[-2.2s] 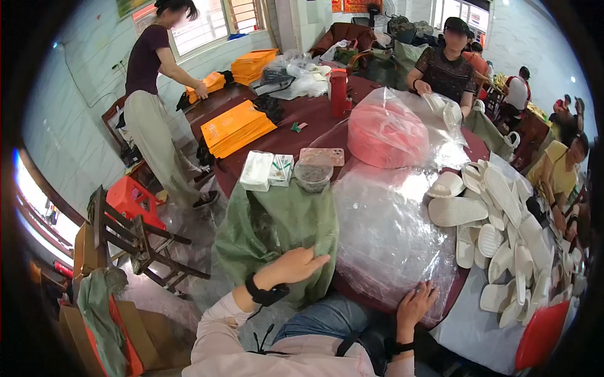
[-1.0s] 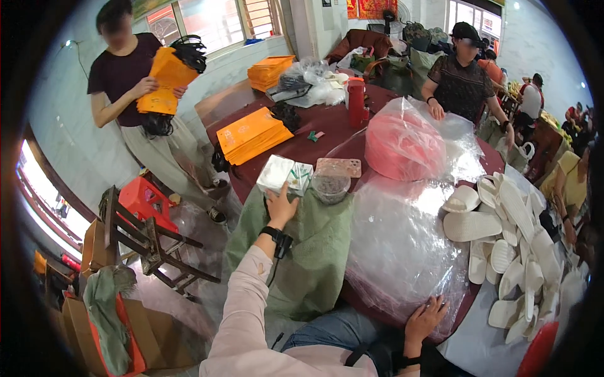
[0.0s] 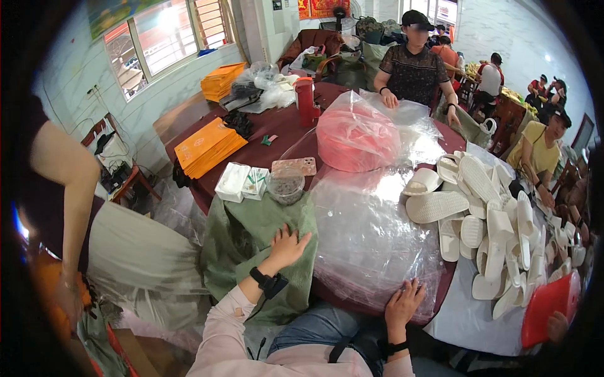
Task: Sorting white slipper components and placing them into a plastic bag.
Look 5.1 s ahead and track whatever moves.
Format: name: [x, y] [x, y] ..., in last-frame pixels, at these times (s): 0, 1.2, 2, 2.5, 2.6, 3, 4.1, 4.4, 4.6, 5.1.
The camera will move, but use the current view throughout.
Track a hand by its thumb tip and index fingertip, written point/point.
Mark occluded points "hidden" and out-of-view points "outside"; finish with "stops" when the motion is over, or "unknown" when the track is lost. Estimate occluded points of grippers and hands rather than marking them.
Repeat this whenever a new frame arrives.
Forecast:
white slipper: [479, 181] [479, 181] [479, 181] [479, 181] [479, 181] [479, 181] [479, 181] [499, 238] [494, 231] [506, 202]
left hand: [309, 236]/[294, 228] [349, 273]/[348, 242] [374, 301]/[385, 283] [375, 287]/[378, 270] [375, 287]/[378, 270] [384, 294]/[387, 275] [382, 300]/[395, 284] [385, 302]/[398, 287] unknown
right hand: [401, 292]/[409, 282] [390, 292]/[400, 282] [389, 290]/[398, 281] [407, 281]/[419, 271] [407, 283]/[420, 274] [401, 288]/[415, 280] [478, 261]/[496, 261] [478, 262]/[496, 262] [482, 261]/[497, 258] [505, 255]/[513, 246]

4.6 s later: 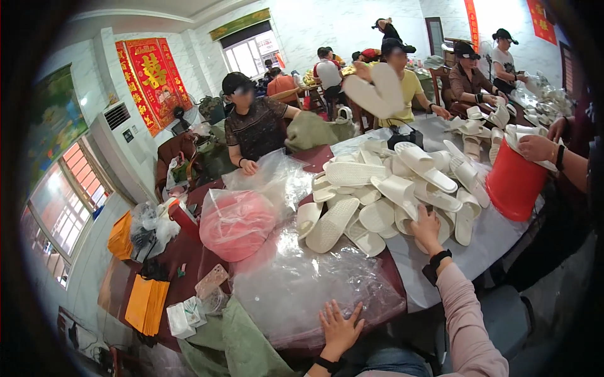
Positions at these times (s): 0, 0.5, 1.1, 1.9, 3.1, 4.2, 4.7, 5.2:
white slipper: [397, 195] [377, 173] [335, 231] [341, 278] stops
white slipper: hidden [382, 192] [338, 262] [352, 248] [352, 248] [344, 250] [357, 245] [332, 276]
right hand: [412, 221]/[423, 206] [416, 209]/[416, 195] [389, 260]/[386, 244] [501, 368]/outside unknown

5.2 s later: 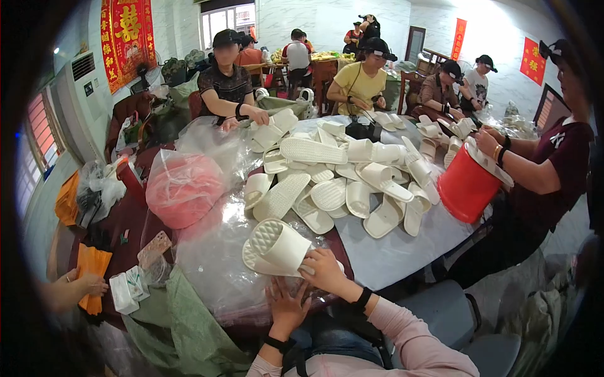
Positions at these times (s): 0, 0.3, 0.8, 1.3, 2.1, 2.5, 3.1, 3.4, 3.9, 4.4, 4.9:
white slipper: [286, 255] [286, 255] [286, 255] [286, 255] [286, 255] [286, 255] [288, 250] [316, 254] [337, 249] [369, 230] [357, 230]
white slipper: [281, 250] [293, 255] [292, 257] [285, 278] [280, 277] [279, 276] [288, 296] [322, 304] [354, 299] [382, 280] [373, 286]
clear plastic bag: [236, 273] [236, 273] [236, 273] [236, 273] [236, 273] [236, 273] [236, 273] [236, 273] [236, 273] [258, 271] [214, 244]
left hand: [309, 300]/[305, 282] [310, 300]/[305, 282] [309, 298]/[304, 281] [311, 301]/[302, 284] [310, 301]/[302, 287] [311, 298]/[303, 284] [311, 304]/[302, 287] [310, 297]/[297, 277] [329, 290]/[325, 274] [306, 311]/[319, 290] [200, 263]/[193, 234]
right hand: [303, 273]/[299, 260] [310, 268]/[324, 245] [310, 266]/[302, 246] [311, 293]/[300, 265] [299, 283]/[299, 268] [286, 268]/[285, 250] [300, 281]/[301, 269] [331, 293]/[333, 280] [346, 288]/[347, 278] [377, 266]/[370, 261] [369, 270]/[366, 259]

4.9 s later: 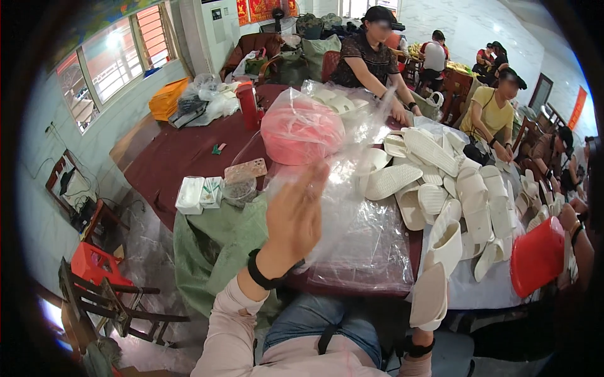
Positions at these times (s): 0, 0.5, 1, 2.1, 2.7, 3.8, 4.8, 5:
white slipper: [444, 240] [452, 248] [427, 254] [369, 273] [379, 273] [398, 253] [404, 252] [408, 250]
white slipper: [429, 297] [434, 300] [413, 310] [359, 321] [359, 319] [371, 288] [361, 273] [363, 267]
clear plastic bag: [330, 188] [335, 214] [370, 193] [360, 215] [350, 211] [357, 213] [376, 222] [390, 225]
left hand: [311, 198]/[325, 168] [334, 221]/[338, 196] [343, 224]/[364, 211] [327, 253]/[357, 241] [340, 275]/[372, 260] [338, 270]/[367, 248] [357, 297]/[383, 279] [365, 305]/[390, 288]
right hand: [433, 282]/[436, 271] [436, 282]/[439, 274] [410, 292]/[416, 286] [369, 312]/[373, 298] [375, 309]/[379, 295] [382, 284]/[391, 278] [383, 280]/[391, 269] [381, 276]/[394, 267]

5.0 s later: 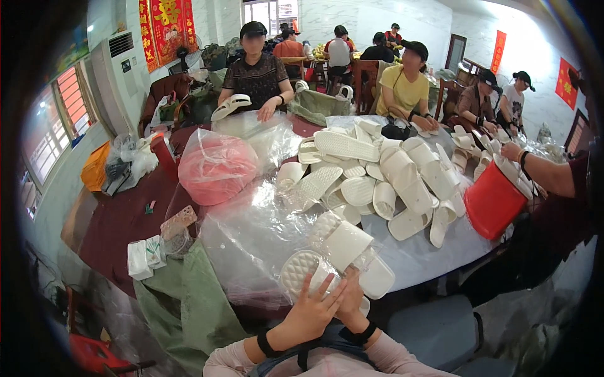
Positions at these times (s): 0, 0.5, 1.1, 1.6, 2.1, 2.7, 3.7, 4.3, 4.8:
white slipper: [349, 250] [360, 239] [335, 232] [327, 226] [319, 234] [324, 244] [331, 254] [325, 246] [323, 248]
white slipper: [313, 279] [326, 266] [318, 265] [305, 254] [302, 256] [284, 248] stops
clear plastic bag: [302, 240] [338, 237] [317, 248] [304, 233] [299, 241] [306, 244] [311, 246] [309, 252] [308, 253]
left hand: [328, 314]/[346, 291] [341, 334]/[363, 318] [307, 267]/[296, 251] [311, 269]/[304, 250] [295, 262]/[297, 249] [297, 281]/[299, 271] [294, 283]/[297, 274] [298, 292]/[303, 274] [297, 293]/[302, 280]
right hand: [335, 282]/[344, 269] [345, 270]/[351, 266] [305, 273]/[312, 256] [298, 278]/[297, 263] [334, 276]/[328, 261] [303, 296]/[293, 275] [337, 308]/[327, 278] [333, 292]/[328, 269] [330, 292]/[336, 264]

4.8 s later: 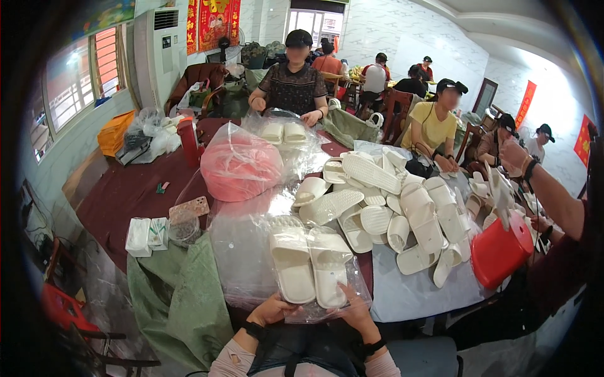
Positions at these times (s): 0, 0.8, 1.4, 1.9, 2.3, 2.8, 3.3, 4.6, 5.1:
white slipper: [330, 267] [330, 262] [326, 260] [322, 259] [317, 259] [296, 252] [301, 251] [299, 251] [312, 255]
white slipper: [293, 264] [294, 263] [291, 261] [288, 254] [283, 251] [276, 238] [279, 237] [284, 230] hidden
clear plastic bag: [314, 269] [316, 267] [315, 266] [313, 265] [311, 264] [301, 256] [306, 258] [299, 261] [317, 264]
left hand: [295, 306]/[302, 294] [302, 311]/[301, 298] [311, 306]/[310, 305] [300, 305]/[305, 298] [293, 298]/[297, 287] [294, 295]/[295, 289] [303, 299]/[305, 289] [293, 292]/[298, 296] [314, 287]/[309, 295]
right hand: [328, 311]/[339, 284] [327, 303]/[341, 285] [321, 304]/[339, 286] [332, 312]/[341, 299] [335, 306]/[354, 283] [299, 289]/[300, 275] [291, 283]/[307, 268] [305, 300]/[307, 292] [327, 284]/[334, 272]

